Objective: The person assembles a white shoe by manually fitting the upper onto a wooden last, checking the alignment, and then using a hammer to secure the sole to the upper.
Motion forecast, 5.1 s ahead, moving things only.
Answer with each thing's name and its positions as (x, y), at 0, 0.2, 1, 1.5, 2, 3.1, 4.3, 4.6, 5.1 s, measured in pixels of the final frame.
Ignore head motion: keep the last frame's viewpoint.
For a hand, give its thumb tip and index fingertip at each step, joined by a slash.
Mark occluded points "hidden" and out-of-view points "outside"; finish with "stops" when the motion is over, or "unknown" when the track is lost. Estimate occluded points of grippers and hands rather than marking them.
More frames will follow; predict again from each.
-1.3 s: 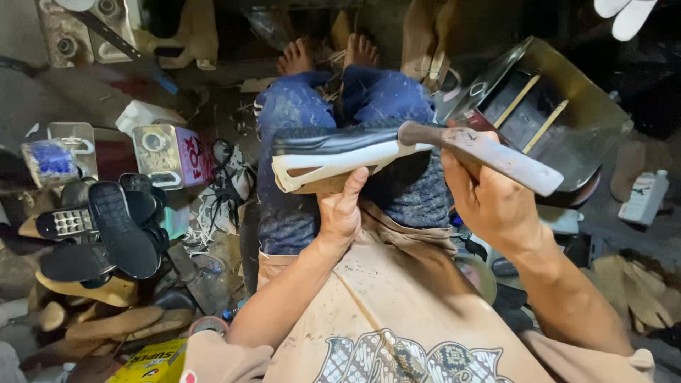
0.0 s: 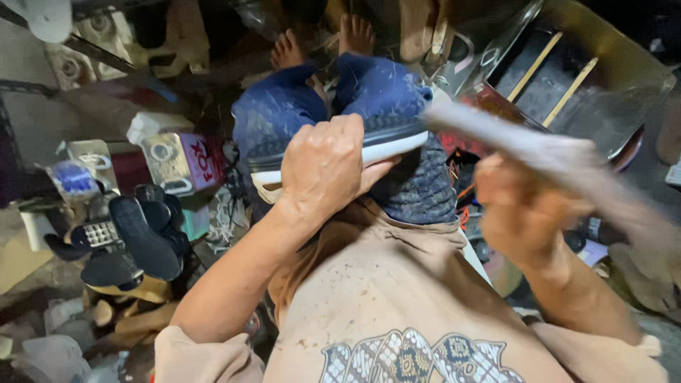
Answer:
white shoe with black sole on wooden last: (340, 154) (341, 154) (340, 156) (347, 160) (382, 189) (380, 187) (371, 187) (369, 192) (367, 194)
cobbler's hammer with wooden handle: (537, 154) (552, 147) (544, 144) (531, 133) (531, 149) (545, 112) (508, 102) (475, 109) (470, 118)
left hand: (397, 164)/(351, 147) (396, 170)/(352, 151) (392, 172)/(351, 151) (401, 182)/(359, 152) (430, 182)/(413, 157) (434, 181)/(411, 158) (376, 142)/(385, 136) (373, 147)/(383, 141) (369, 144)/(378, 140)
right hand: (493, 172)/(516, 175) (481, 168)/(484, 150) (509, 152)/(512, 156) (503, 150)/(503, 163) (496, 168)/(493, 152) (498, 150)/(484, 132) (488, 122)/(480, 129) (448, 128)/(444, 126) (459, 150)/(457, 155)

